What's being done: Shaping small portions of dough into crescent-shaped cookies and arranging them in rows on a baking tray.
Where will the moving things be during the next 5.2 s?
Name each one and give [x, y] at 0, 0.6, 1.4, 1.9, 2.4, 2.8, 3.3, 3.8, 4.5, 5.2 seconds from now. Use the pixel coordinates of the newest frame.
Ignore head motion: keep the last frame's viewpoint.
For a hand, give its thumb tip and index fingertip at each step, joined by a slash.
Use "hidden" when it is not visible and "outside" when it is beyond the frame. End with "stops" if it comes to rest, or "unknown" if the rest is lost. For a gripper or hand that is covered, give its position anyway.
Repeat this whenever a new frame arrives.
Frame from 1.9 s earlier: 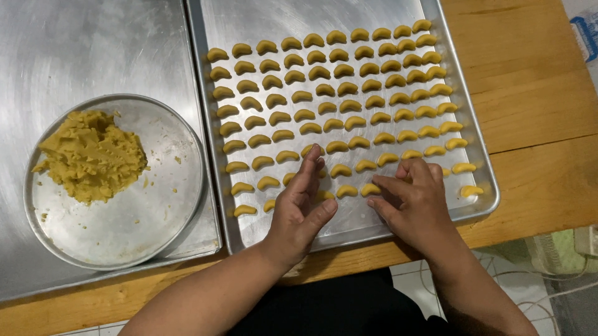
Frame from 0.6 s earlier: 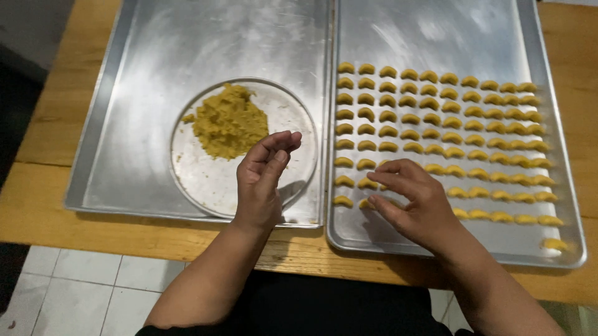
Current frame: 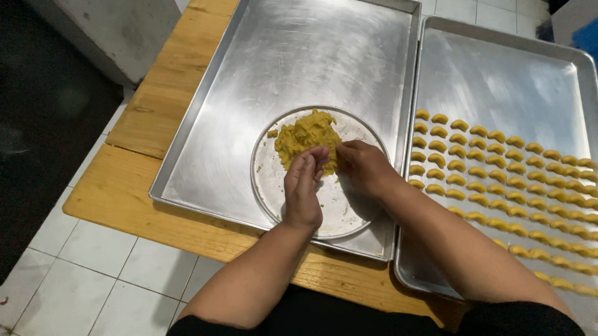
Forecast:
left hand: [309, 158]/[321, 147] [317, 154]/[323, 143] [307, 154]/[365, 155] [301, 143]/[354, 154] [359, 109]/[435, 122] [344, 113]/[404, 116] [351, 111]/[399, 121] [357, 114]/[420, 125] [362, 106]/[446, 121] [347, 114]/[408, 121]
right hand: [339, 166]/[332, 150] [345, 176]/[341, 169] [307, 235]/[302, 157] [320, 242]/[322, 167] [376, 189]/[415, 125] [338, 220]/[357, 146] [340, 208]/[360, 137] [350, 209]/[371, 138] [374, 161]/[423, 91] [337, 210]/[360, 135]

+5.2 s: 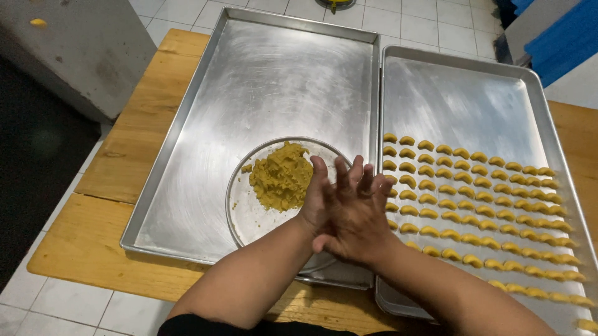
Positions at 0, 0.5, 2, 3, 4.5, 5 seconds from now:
small yellow dough piece: hidden hidden hidden [392, 234] [395, 286] [395, 286]
left hand: [309, 156]/[369, 156] [303, 148]/[373, 141] [317, 237]/[336, 166] [373, 194]/[385, 163] [400, 226]/[388, 205] [412, 221]/[411, 213]
right hand: [306, 252]/[320, 178] [311, 250]/[324, 165] [329, 202]/[360, 135] [390, 239]/[393, 228] [401, 317]/[424, 308] [400, 313]/[426, 310]

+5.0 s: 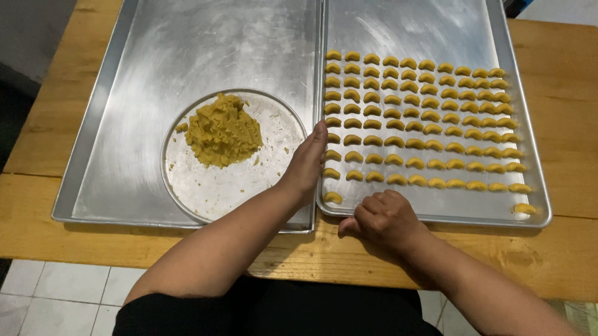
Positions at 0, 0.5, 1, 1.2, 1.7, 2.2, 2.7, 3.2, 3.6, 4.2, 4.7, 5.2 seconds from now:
metal baking tray with rows of cookies: [422, 86] [420, 46] stops
small yellow dough piece: [333, 198] [333, 198] [331, 142] [331, 140] [332, 139] hidden hidden hidden hidden [323, 133] stops
small yellow dough piece: hidden hidden hidden hidden hidden hidden hidden [265, 135] [255, 125] hidden hidden hidden
left hand: [323, 118]/[341, 122] [318, 75]/[326, 86] [319, 81]/[324, 85] [317, 82]/[322, 88] [310, 80]/[317, 86] [217, 64]/[232, 53] [210, 67]/[229, 64] [224, 74]/[240, 71] [242, 85]/[285, 88] [209, 86]/[257, 80] [206, 79]/[276, 63] [218, 56]/[290, 56]
right hand: [337, 222]/[364, 217] [346, 144]/[361, 148] [333, 151]/[332, 144] [332, 150]/[331, 142] [332, 150]/[333, 138] [287, 127]/[280, 119] [252, 130]/[253, 107] [262, 142]/[265, 140] [259, 130]/[256, 121] [238, 169]/[218, 94] [257, 135]/[279, 64] [272, 96]/[308, 37]

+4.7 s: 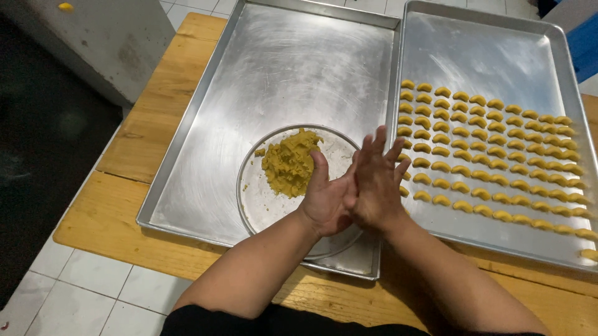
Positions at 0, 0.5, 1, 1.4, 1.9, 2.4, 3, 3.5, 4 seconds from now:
left hand: [303, 147]/[375, 143] [321, 130]/[395, 142] [335, 123]/[408, 129] [325, 111]/[414, 116] [329, 117]/[413, 121] [332, 121]/[417, 126] [348, 215]/[400, 138] [343, 147]/[396, 139] [344, 147]/[394, 135]
right hand: [340, 204]/[368, 137] [366, 173]/[402, 116] [386, 159]/[428, 103] [365, 173]/[405, 119] [365, 171]/[407, 114] [381, 175]/[400, 112] [362, 205]/[402, 129] [340, 246]/[377, 156] [343, 237]/[378, 153]

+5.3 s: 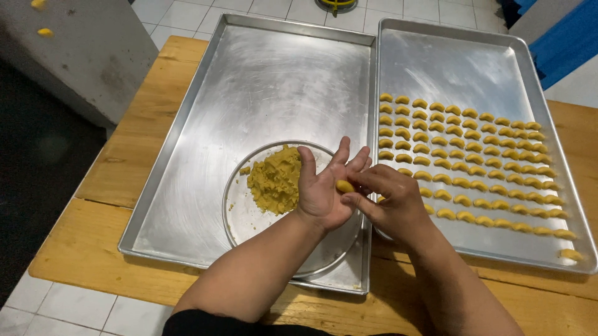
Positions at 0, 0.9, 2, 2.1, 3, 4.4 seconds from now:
small yellow dough piece: [345, 187] [345, 184] [407, 224] stops
left hand: [291, 149]/[346, 136] [316, 164]/[326, 134] [387, 188]/[387, 165] [383, 185]/[385, 164] [366, 167]/[373, 159] [280, 153]/[289, 146]
right hand: [343, 197]/[347, 179] [348, 185]/[346, 173] [409, 231]/[410, 221] [408, 232]/[410, 219] [439, 199]/[436, 195] [316, 202]/[317, 198]

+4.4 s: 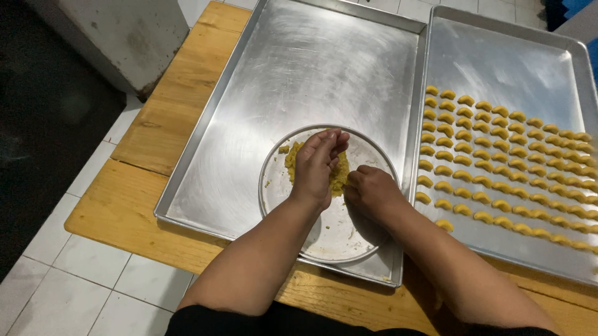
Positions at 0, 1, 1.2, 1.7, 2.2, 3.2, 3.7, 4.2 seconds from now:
left hand: [332, 135]/[340, 130] [348, 140]/[356, 137] [350, 142]/[370, 145] [327, 137]/[390, 155] [337, 145]/[399, 151] [335, 230]/[382, 143] [326, 255]/[365, 159] [328, 250]/[370, 152]
right hand: [351, 190]/[352, 187] [363, 193]/[358, 181] [367, 192]/[361, 177] [356, 177]/[359, 123] [350, 206]/[377, 129] [340, 224]/[377, 145] [337, 234]/[373, 152] [338, 233]/[379, 151]

